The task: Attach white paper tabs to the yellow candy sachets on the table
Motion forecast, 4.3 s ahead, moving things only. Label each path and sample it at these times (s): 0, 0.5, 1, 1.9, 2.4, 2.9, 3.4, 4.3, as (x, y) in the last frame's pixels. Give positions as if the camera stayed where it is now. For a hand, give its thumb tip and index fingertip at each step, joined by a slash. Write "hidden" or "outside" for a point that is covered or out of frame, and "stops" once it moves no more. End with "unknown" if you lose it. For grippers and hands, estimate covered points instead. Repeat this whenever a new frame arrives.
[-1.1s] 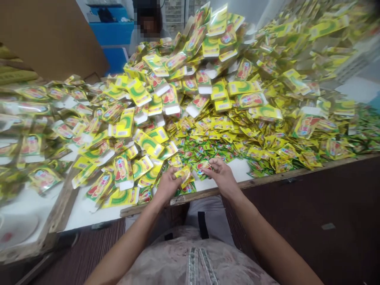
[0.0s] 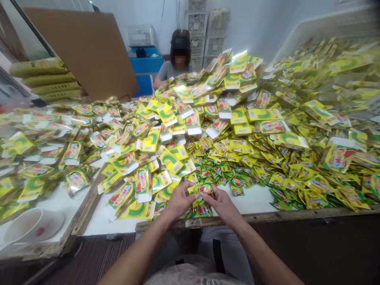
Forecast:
small bunch of yellow and green candy sachets: (200, 190) (195, 180) (188, 180) (206, 181) hidden hidden hidden hidden
yellow candy carton with white tab: (170, 161) (170, 161) (176, 166) (195, 198) (196, 210) (202, 208) (199, 207) hidden
left hand: (203, 195)/(199, 189) (177, 153)/(159, 147) (183, 170)/(179, 165) (200, 194)/(200, 187) (203, 203)/(205, 197) (204, 205)/(205, 199) (204, 201)/(206, 194) (118, 149)/(100, 139)
right hand: (201, 191)/(199, 191) (195, 179)/(193, 174) (184, 185)/(180, 177) (205, 182)/(210, 187) (205, 196)/(208, 198) (210, 192)/(209, 192) (206, 196)/(204, 199) (204, 175)/(208, 165)

